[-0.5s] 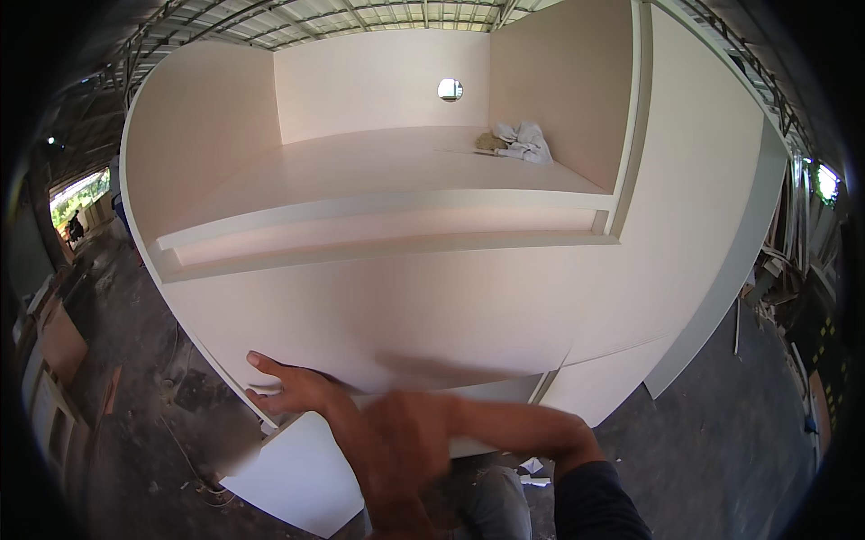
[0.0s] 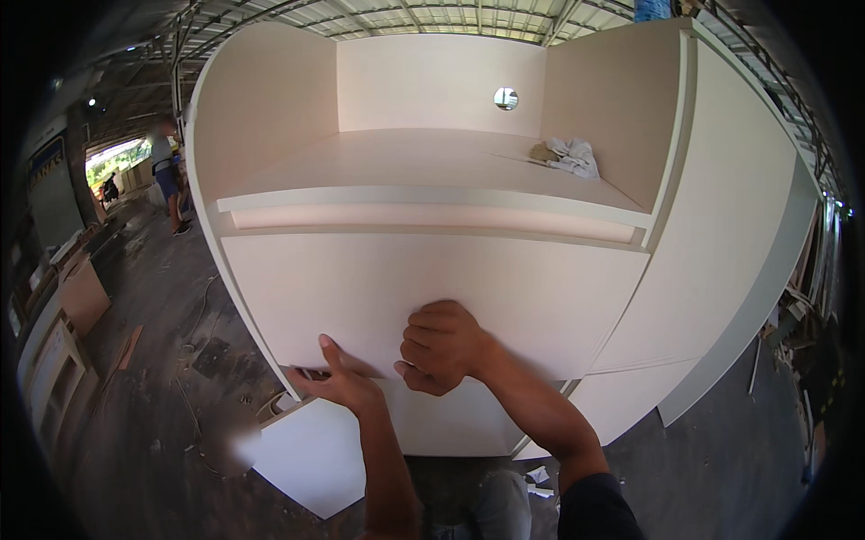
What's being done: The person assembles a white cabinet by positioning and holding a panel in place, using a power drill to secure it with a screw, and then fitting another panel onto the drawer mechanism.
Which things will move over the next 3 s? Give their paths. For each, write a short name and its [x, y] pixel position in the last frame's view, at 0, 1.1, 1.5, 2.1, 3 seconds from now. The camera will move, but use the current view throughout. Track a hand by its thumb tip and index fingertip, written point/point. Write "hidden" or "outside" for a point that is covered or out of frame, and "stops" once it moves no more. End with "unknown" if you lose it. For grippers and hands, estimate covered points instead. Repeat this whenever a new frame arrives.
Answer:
white drawer front panel: [430, 297] [431, 293] [410, 296] [436, 309] [443, 305]
left hand: [322, 341]/[298, 358] [403, 358]/[380, 354] [412, 361]/[385, 357] [392, 354]/[377, 350] [392, 347]/[378, 343]
right hand: [408, 359]/[428, 357] [308, 428]/[322, 418] [283, 418]/[299, 408] [532, 427]/[546, 414] [522, 270]/[542, 234]

